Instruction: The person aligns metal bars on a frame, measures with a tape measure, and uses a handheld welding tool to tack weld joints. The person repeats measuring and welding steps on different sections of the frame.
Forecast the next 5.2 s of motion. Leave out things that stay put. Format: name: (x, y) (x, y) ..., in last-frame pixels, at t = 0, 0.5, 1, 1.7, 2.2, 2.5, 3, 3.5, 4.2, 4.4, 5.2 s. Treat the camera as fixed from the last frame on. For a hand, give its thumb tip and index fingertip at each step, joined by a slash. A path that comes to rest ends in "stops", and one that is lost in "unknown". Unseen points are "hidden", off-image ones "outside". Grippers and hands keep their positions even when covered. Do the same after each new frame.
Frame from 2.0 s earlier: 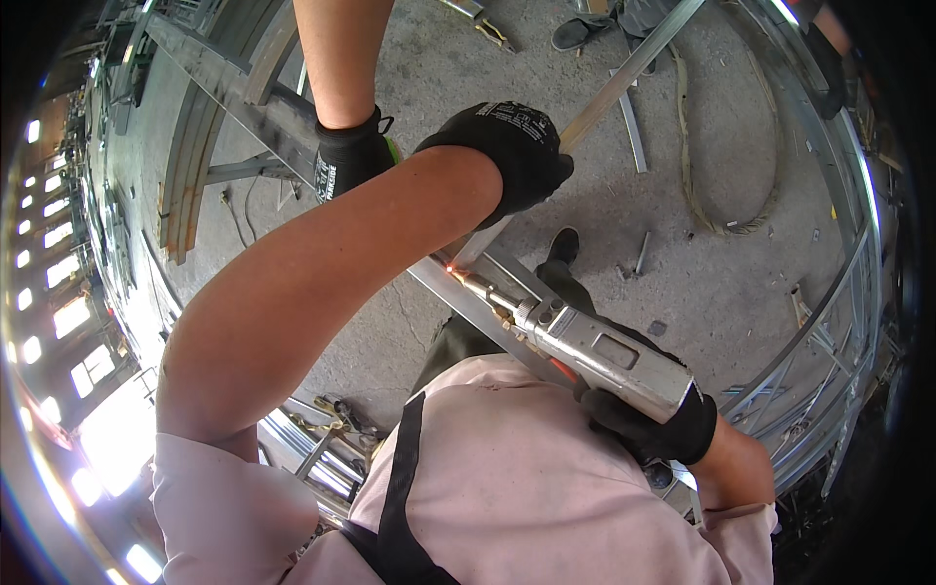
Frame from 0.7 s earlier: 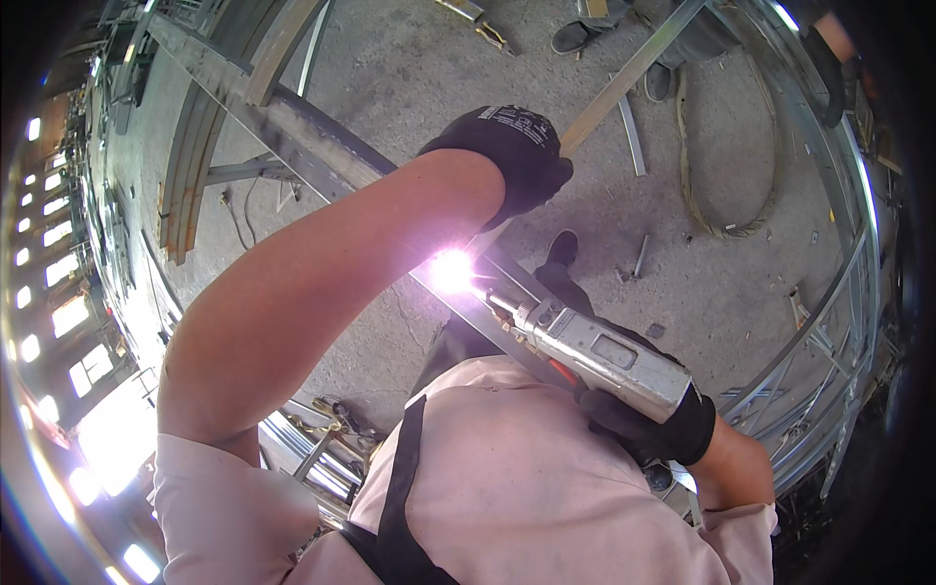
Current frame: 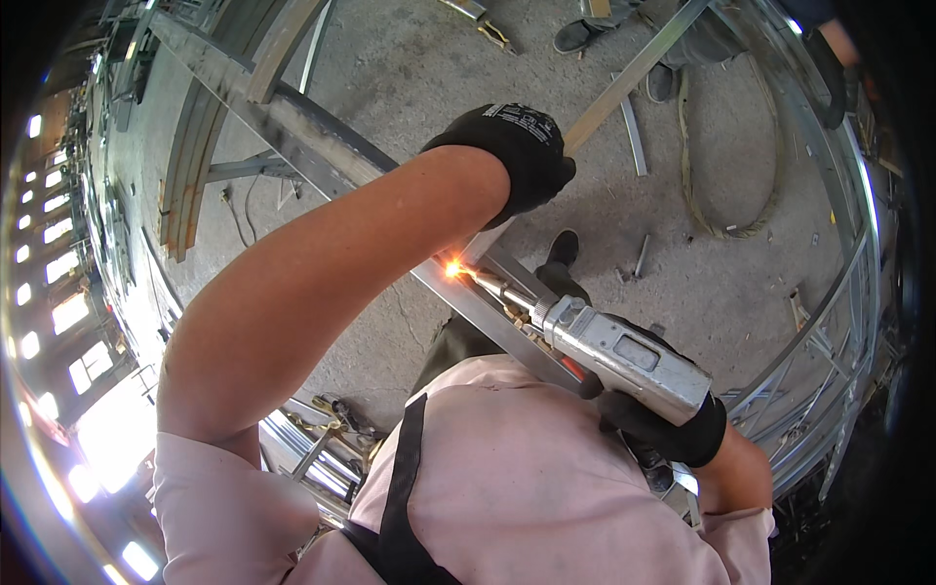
silver handheld welding gun: (624, 360) (621, 359) (636, 359) (665, 377) (657, 454) (670, 517) (711, 547) (769, 562) (783, 434) (768, 435) (755, 435)
left hand: (568, 166)/(524, 168) (571, 170)/(527, 171) (569, 171)/(526, 174) (350, 159)/(338, 153) (380, 208)/(363, 191) (391, 213)/(380, 199) (426, 281)/(414, 266) (497, 309)/(488, 293) (617, 433)/(596, 416) (632, 430)/(620, 420) (659, 422)/(648, 404)
right hand: (602, 416)/(594, 356) (601, 415)/(593, 354) (614, 415)/(610, 358) (641, 445)/(640, 399) (609, 517)/(619, 491) (623, 564)/(630, 546) (686, 580)/(688, 568) (757, 573)/(766, 566) (780, 445)/(785, 438) (778, 435)/(784, 428) (775, 438)/(783, 436)

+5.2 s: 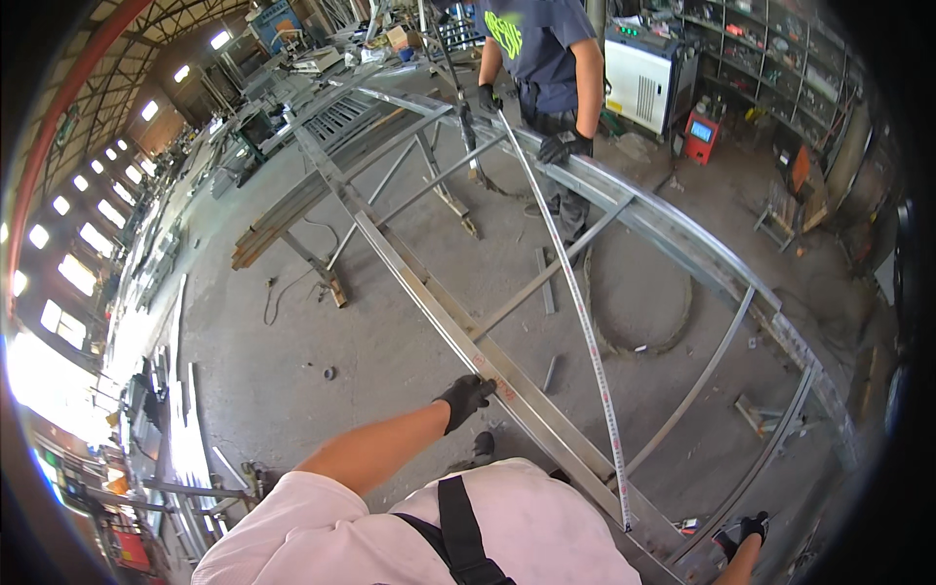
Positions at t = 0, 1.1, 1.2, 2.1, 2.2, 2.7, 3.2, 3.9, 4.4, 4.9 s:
silver handheld welding gun: (720, 535) (702, 511) stops
left hand: (496, 382)/(496, 386) (432, 300)/(437, 313) (431, 298)/(436, 310) (522, 446)/(546, 403) (517, 443)/(541, 401) (507, 445)/(535, 404) (515, 445)/(540, 407) (521, 449)/(550, 404) (522, 450)/(550, 403) (525, 439)/(552, 404)
right hand: (747, 519)/(760, 515) (654, 504)/(685, 483) (653, 505)/(686, 484) (761, 361)/(765, 363) (762, 346)/(761, 346) (785, 300)/(779, 303) (768, 319)/(774, 312) (782, 307)/(776, 304) stops

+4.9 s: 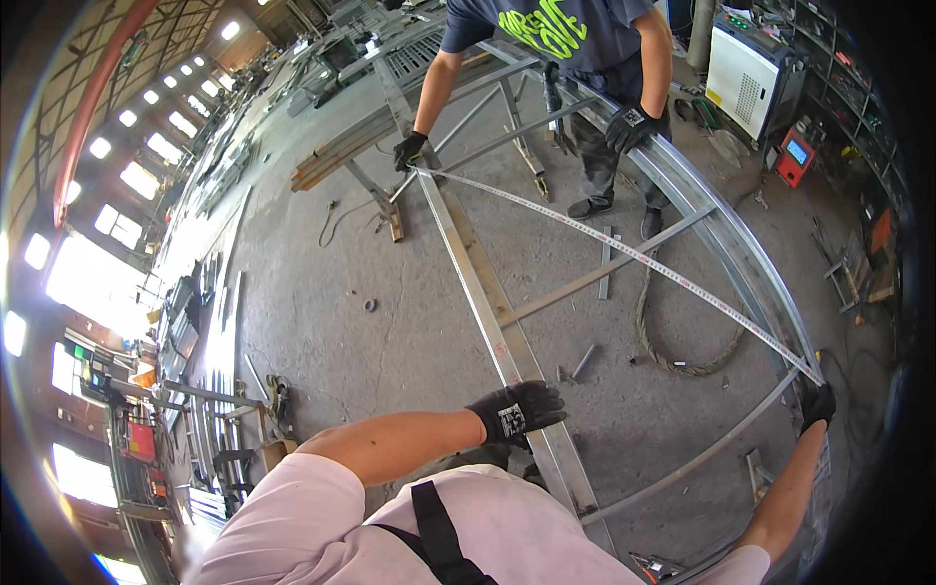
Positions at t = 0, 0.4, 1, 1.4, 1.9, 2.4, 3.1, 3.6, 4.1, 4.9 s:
left hand: (526, 436)/(564, 410) (540, 419)/(549, 372) (491, 292)/(468, 291) (490, 294)/(470, 292) (492, 296)/(468, 291) (492, 297)/(468, 292) (474, 289)/(470, 292) (483, 290)/(465, 291) (479, 295)/(459, 293) (491, 295)/(465, 290)
right hand: (826, 382)/(824, 375) (825, 382)/(824, 376) (829, 386)/(827, 384) (829, 388)/(828, 385) (828, 387)/(826, 386) (826, 387)/(825, 386) (830, 387)/(825, 385) (832, 384)/(827, 383) (815, 424)/(811, 423) (707, 514)/(716, 507)

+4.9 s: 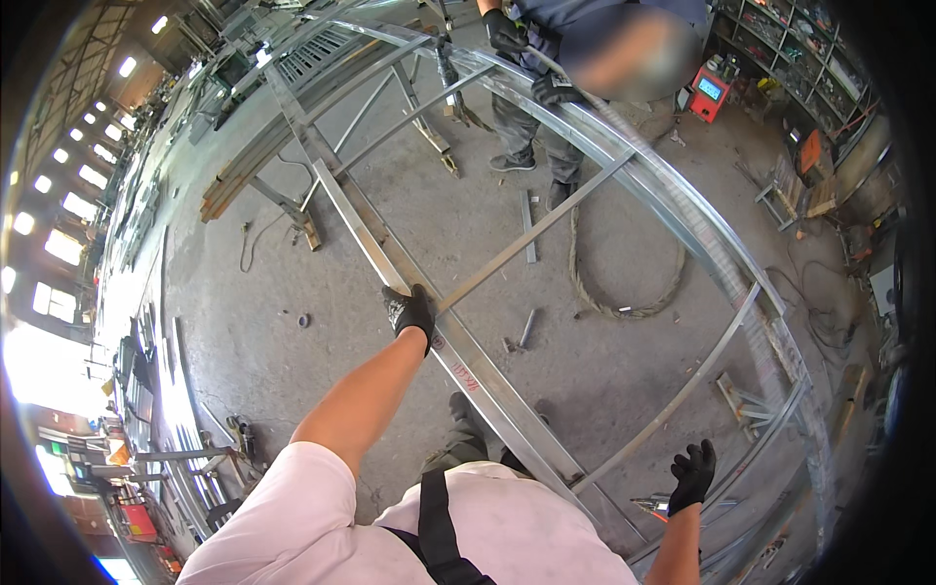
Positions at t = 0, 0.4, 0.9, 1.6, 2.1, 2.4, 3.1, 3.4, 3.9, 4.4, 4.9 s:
right hand: (696, 449)/(703, 440) (689, 466)/(701, 456) (685, 467)/(697, 457) (675, 465)/(688, 454) (672, 462)/(685, 450) (673, 461)/(686, 449) (672, 460)/(684, 449) (671, 461)/(684, 448) (670, 460)/(683, 448) (690, 377)/(688, 371) (687, 352)/(677, 359)

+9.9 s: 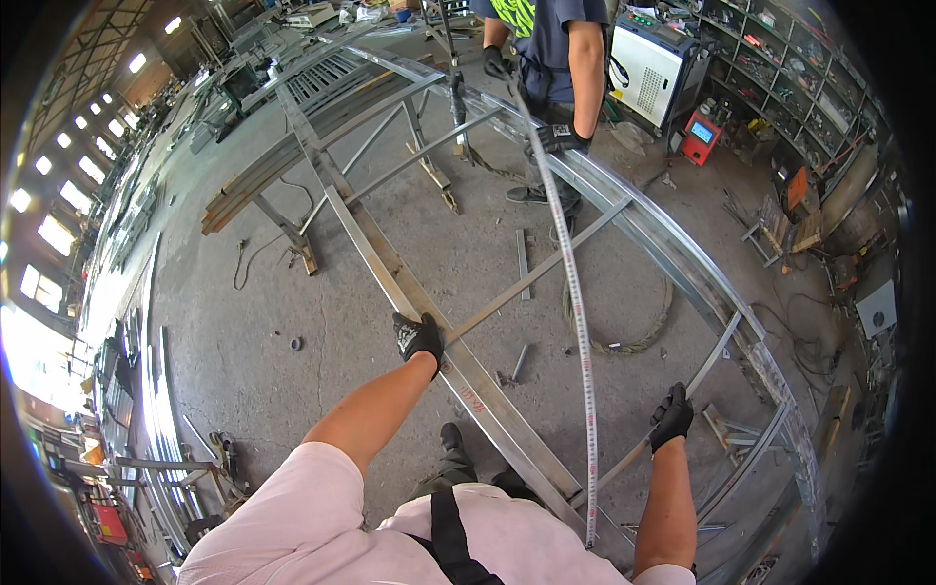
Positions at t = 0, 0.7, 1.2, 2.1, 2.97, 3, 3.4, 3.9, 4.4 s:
silver handheld welding gun: (632, 528) (632, 528) (632, 528) hidden (657, 535) (656, 535) (687, 538) (621, 494) (421, 326)
left hand: (426, 316)/(399, 314) (425, 315)/(397, 313) (424, 316)/(397, 314) (408, 309)/(392, 309) (412, 300)/(410, 307) (412, 299)/(410, 307) (414, 293)/(418, 301) (430, 307)/(408, 307) (387, 523)/(431, 503)
right hand: (679, 384)/(673, 394) (679, 384)/(673, 393) (679, 383)/(673, 393) (681, 402)/(677, 407) (665, 560)/(678, 564) (662, 564)/(675, 565) (689, 556)/(693, 570) unknown

